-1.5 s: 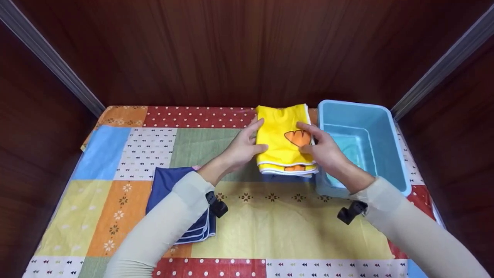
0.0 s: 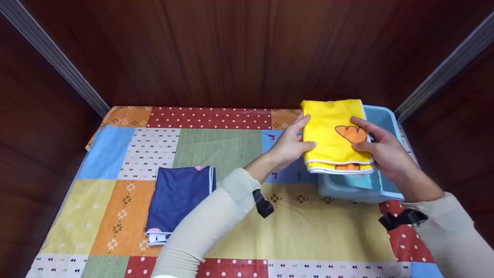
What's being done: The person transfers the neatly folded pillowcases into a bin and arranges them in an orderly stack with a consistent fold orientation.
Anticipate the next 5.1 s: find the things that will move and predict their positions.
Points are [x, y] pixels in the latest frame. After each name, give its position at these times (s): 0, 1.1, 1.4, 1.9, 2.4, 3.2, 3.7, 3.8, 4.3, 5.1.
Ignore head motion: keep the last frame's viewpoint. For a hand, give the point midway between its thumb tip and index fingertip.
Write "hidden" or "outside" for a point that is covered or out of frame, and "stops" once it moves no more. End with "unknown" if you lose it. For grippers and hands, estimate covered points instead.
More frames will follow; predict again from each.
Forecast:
folded yellow pillowcase with carrot print: [337, 137] [367, 143] [371, 144] [372, 145] [364, 151] [348, 158] stops
left hand: [317, 125] [345, 133] [350, 133] [350, 134] [352, 132] [345, 130] [334, 136] [331, 138] [319, 138] [306, 138]
right hand: [353, 126] [386, 131] [389, 131] [389, 132] [393, 132] [387, 127] [369, 136] [366, 139] [359, 141] [344, 142]

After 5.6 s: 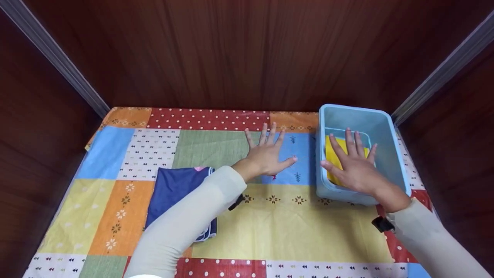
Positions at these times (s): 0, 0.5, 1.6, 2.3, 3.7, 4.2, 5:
folded navy pillowcase with white trim: [171, 193] [171, 193] [171, 193] [171, 193] [171, 193] [171, 193] [181, 201]
left hand: [295, 141] [282, 146] [248, 157] [218, 166] [161, 179] [161, 185] [160, 184]

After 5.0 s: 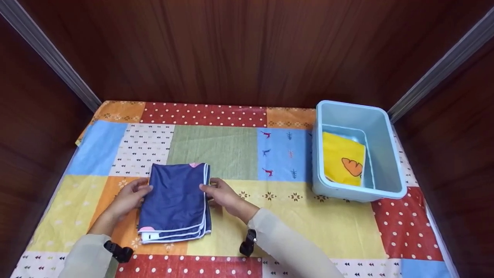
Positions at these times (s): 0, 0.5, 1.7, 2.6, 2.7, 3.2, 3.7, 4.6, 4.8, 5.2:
folded navy pillowcase with white trim: [175, 202] [175, 202] [178, 198] [179, 199] [179, 198] [182, 197] [186, 193] [199, 182] [203, 179] [209, 176]
left hand: [153, 181] [158, 183] [157, 177] [165, 187] [164, 187] [164, 185] [169, 182] [179, 169] [182, 166] [188, 162]
right hand: [206, 182] [203, 183] [205, 174] [199, 189] [199, 189] [201, 185] [206, 180] [218, 167] [222, 164] [227, 160]

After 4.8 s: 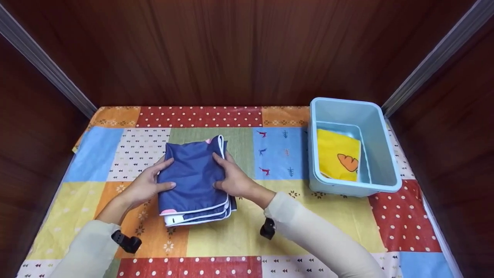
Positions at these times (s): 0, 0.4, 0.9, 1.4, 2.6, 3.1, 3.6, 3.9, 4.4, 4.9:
folded navy pillowcase with white trim: [194, 181] [200, 177] [209, 172] [218, 168] [247, 156] [263, 151] [284, 146] [295, 143] [310, 140] [329, 138]
left hand: [178, 169] [184, 164] [193, 159] [201, 155] [229, 141] [244, 136] [264, 129] [274, 126] [288, 122] [306, 118]
right hand: [218, 165] [223, 161] [232, 156] [240, 153] [270, 140] [286, 136] [307, 131] [317, 130] [333, 127] [352, 124]

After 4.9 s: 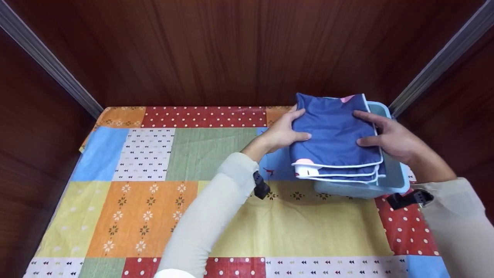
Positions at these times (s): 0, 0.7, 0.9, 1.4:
folded navy pillowcase with white trim: [335, 138] [359, 136] [367, 136] hidden
left hand: [311, 119] [334, 116] [339, 116] unknown
right hand: [359, 124] [381, 122] [387, 122] unknown

